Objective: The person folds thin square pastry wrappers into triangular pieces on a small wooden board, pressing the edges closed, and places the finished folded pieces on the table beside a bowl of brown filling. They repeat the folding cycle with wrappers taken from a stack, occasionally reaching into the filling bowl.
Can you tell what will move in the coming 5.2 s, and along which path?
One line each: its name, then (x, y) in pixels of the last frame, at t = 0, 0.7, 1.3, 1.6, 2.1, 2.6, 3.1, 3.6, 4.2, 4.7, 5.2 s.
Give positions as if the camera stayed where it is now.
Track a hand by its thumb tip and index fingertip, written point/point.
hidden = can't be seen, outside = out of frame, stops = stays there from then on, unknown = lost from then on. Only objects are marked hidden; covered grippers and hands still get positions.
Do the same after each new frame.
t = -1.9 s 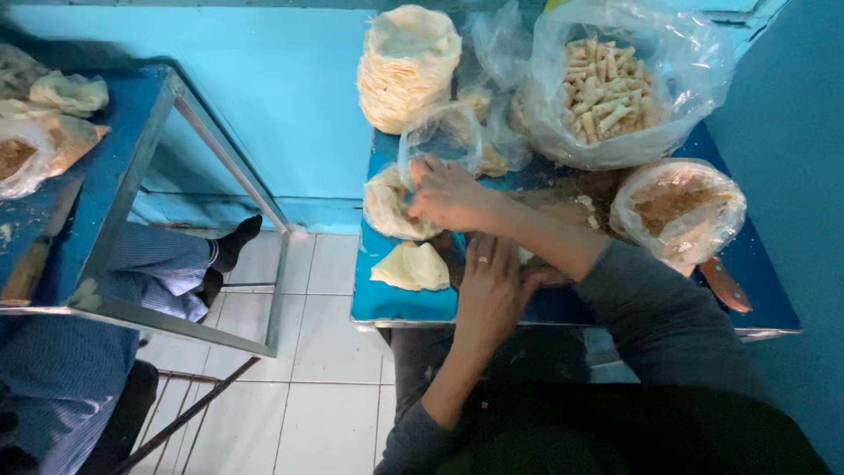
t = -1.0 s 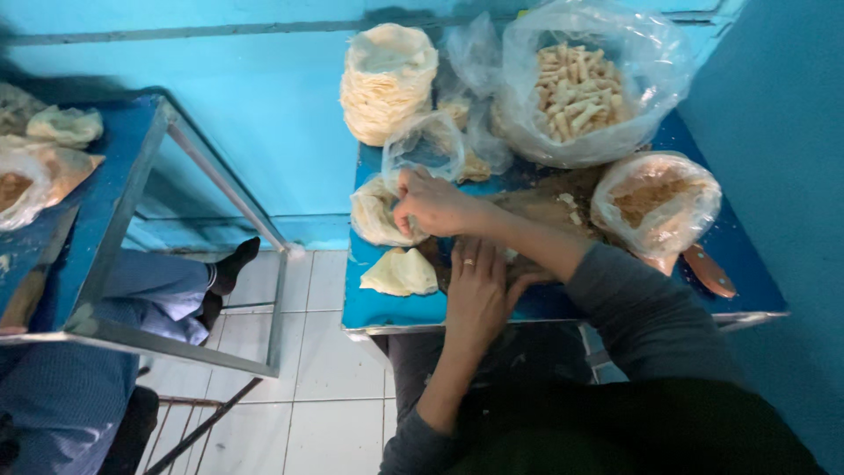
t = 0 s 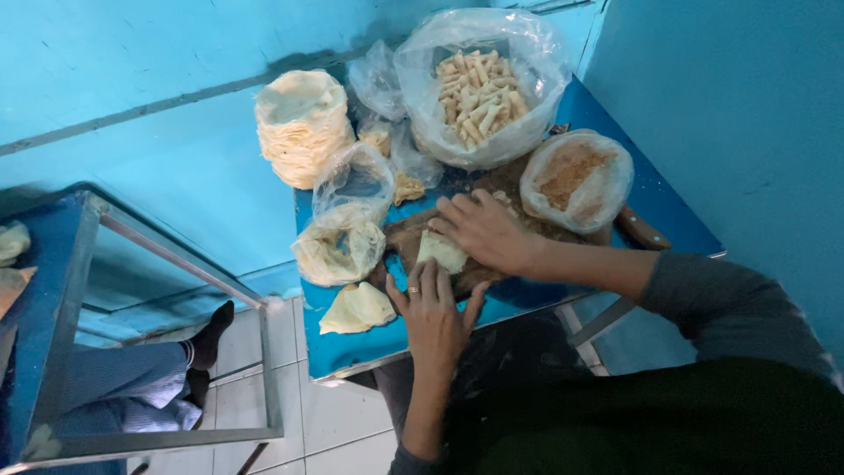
left hand: (483, 285)/(441, 266) (476, 284)/(441, 271) (470, 287)/(437, 275) (470, 288)/(435, 276) (470, 289)/(435, 278) (438, 282)/(427, 270) (416, 286)/(408, 279) (414, 285)/(402, 278) (414, 283)/(405, 283) (416, 280)/(410, 282) (403, 285)/(399, 272)
right hand: (457, 234)/(436, 215) (459, 241)/(438, 222) (444, 249)/(417, 235) (453, 259)/(437, 244) (444, 231)/(443, 224) (594, 181)/(596, 159) (550, 204)/(535, 167) (549, 181)/(568, 156) (443, 278)/(424, 256) (560, 201)/(556, 160) (526, 197)/(547, 173)

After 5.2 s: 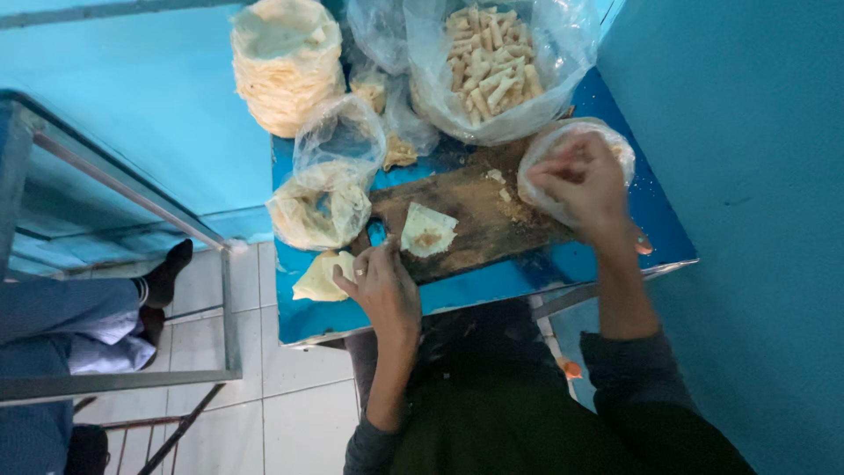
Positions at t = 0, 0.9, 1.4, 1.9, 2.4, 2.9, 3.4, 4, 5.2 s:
thin pastry wrapper: (427, 230) (425, 231) (423, 227) (418, 222) (416, 217) (415, 216) (418, 214) (419, 213) (426, 192)
left hand: (394, 254)/(392, 241) (402, 250)/(395, 234) (411, 245)/(405, 229) (410, 257)/(409, 244) (413, 239)/(406, 230) (410, 243)/(409, 235) (414, 233)/(406, 227) (414, 226)/(407, 220) (411, 244)/(402, 230)
right hand: (533, 178)/(557, 156) (447, 241)/(453, 214) (442, 237)/(448, 209) (437, 255)/(432, 229) (427, 235)/(424, 211) (430, 236)/(429, 221) (428, 239)/(427, 229) (427, 232)/(431, 221) (431, 197)/(429, 184)

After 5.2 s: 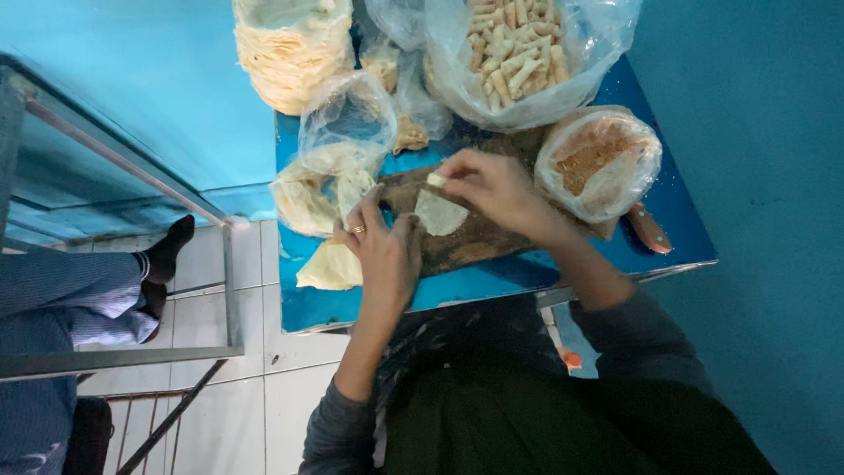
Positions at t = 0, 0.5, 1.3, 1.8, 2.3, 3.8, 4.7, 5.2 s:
thin pastry wrapper: (437, 179) (521, 50) hidden hidden hidden hidden hidden hidden
thin pastry wrapper: (439, 214) (439, 214) (439, 214) (439, 214) (439, 214) (432, 206) (433, 200) (427, 198)
left hand: (419, 233)/(410, 218) (425, 228)/(416, 216) (406, 235)/(400, 228) (418, 232)/(409, 230) (416, 228)/(412, 221) (423, 234)/(422, 219) (413, 218)/(414, 208) (413, 202)/(409, 191)
right hand: (443, 185)/(440, 171) (523, 62)/(533, 30) (570, 180)/(565, 160) (484, 194)/(500, 188) (453, 227)/(442, 209) (447, 230)/(441, 209) (437, 209)/(440, 196) (432, 212)/(435, 196)

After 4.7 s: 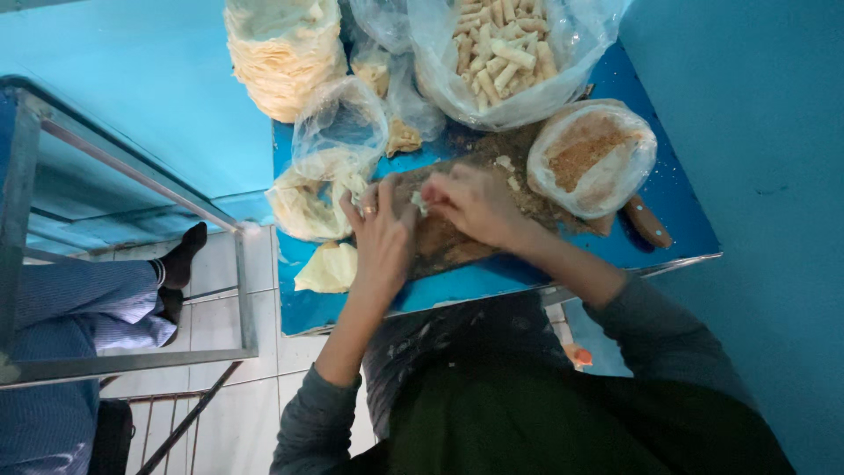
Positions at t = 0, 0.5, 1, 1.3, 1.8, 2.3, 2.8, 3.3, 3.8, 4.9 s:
wedge-shaped pastry wrapper: hidden hidden hidden hidden hidden hidden hidden hidden (348, 258) (404, 293)
left hand: (407, 220)/(408, 210) (406, 203)/(402, 193) (407, 207)/(401, 198) (414, 208)/(408, 202) (400, 188)/(391, 183) (376, 187)/(362, 180) (363, 245)/(356, 238) (317, 278)/(301, 262) (321, 279)/(306, 265) (322, 282)/(318, 266)
right hand: (429, 210)/(432, 197) (424, 213)/(426, 197) (424, 212)/(424, 194) (425, 203)/(428, 182) (423, 188)/(422, 175) (419, 191)/(405, 167) (434, 187)/(420, 150) (491, 80)/(482, 38) (366, 248)/(352, 228) (420, 315)/(396, 302)

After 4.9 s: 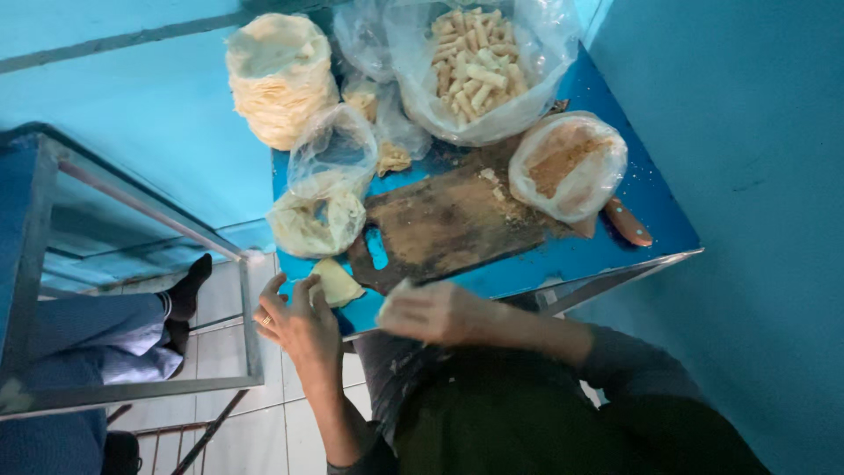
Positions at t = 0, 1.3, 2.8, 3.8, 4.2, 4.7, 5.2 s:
wedge-shaped pastry wrapper: (394, 301) (446, 214) (431, 247) (434, 257) (435, 257) (445, 253) (443, 258)
wedge-shaped pastry wrapper: (394, 303) (445, 215) (432, 250) (440, 261) (438, 262) (443, 263) (420, 276)
left hand: (319, 296)/(315, 280) (430, 253)/(439, 251) (419, 254)/(434, 245) (441, 271)/(439, 261) (436, 269)/(438, 269) (432, 273)/(432, 270) (400, 283)/(408, 280)
right hand: (410, 322)/(387, 310) (454, 202)/(443, 184) (441, 247)/(441, 225) (453, 258)/(456, 237) (451, 264)/(455, 244) (457, 259)/(458, 219) (460, 250)/(453, 219)

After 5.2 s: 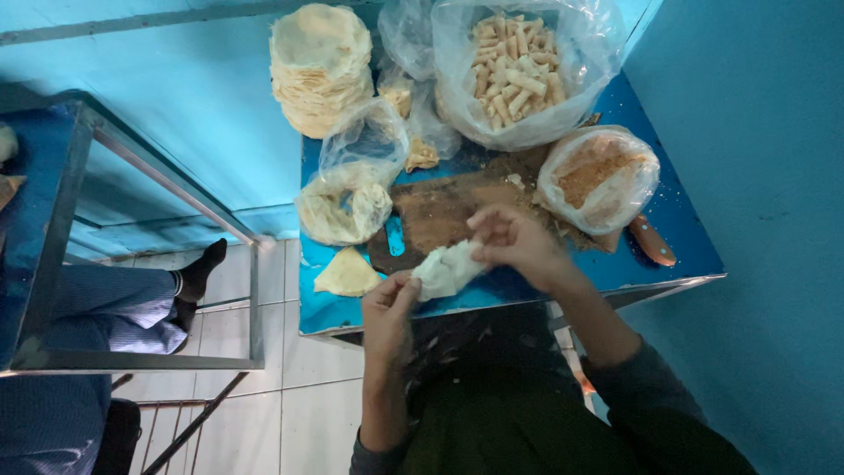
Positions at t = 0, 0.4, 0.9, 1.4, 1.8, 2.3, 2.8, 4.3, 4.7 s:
wedge-shaped pastry wrapper: (462, 260) (432, 194) (437, 216) (437, 216) (437, 216) (437, 216) (437, 216) (437, 216) hidden
wedge-shaped pastry wrapper: (434, 276) (382, 272) (415, 265) (450, 250) (462, 257) (464, 249) (468, 266) (454, 239) (454, 239)
left hand: (415, 280)/(423, 279) (356, 279)/(365, 278) (389, 270)/(400, 269) (432, 272)/(434, 265) (449, 258)/(443, 221) (438, 244)/(433, 229) (455, 271)/(453, 257) (436, 242)/(427, 222) (440, 246)/(429, 218)
right hand: (478, 254)/(474, 223) (451, 200)/(443, 174) (471, 217)/(457, 191) (461, 253)/(458, 217) (463, 245)/(432, 201) (466, 233)/(439, 190) (479, 273)/(455, 246) (438, 196)/(405, 181) (366, 215)/(354, 217)

